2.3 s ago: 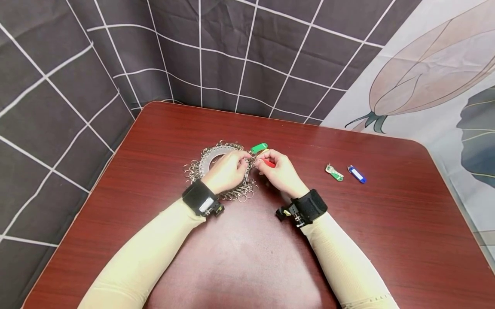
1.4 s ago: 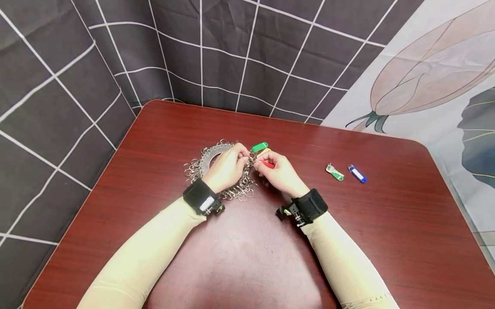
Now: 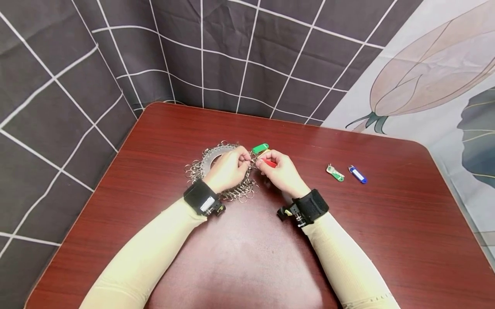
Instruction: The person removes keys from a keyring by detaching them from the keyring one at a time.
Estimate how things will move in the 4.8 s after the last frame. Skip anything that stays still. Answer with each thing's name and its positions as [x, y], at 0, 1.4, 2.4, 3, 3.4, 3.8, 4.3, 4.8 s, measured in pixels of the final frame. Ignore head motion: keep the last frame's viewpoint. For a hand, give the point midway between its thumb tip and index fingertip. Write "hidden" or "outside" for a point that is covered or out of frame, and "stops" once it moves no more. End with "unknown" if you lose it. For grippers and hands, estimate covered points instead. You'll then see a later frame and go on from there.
key with red tag: [270, 163] [270, 163] [269, 164] [272, 168] [306, 164] [339, 157] [335, 161] [336, 162]
right hand: [262, 163] [261, 164] [261, 166] [270, 162] [304, 156] [339, 150] [337, 157] [337, 157]

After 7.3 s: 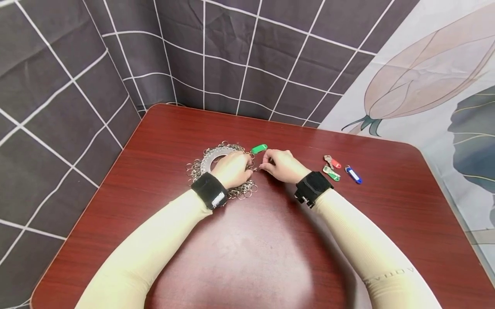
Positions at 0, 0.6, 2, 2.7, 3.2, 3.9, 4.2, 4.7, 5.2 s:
right hand: [266, 166] [262, 165] [261, 168] [257, 171] [256, 162] stops

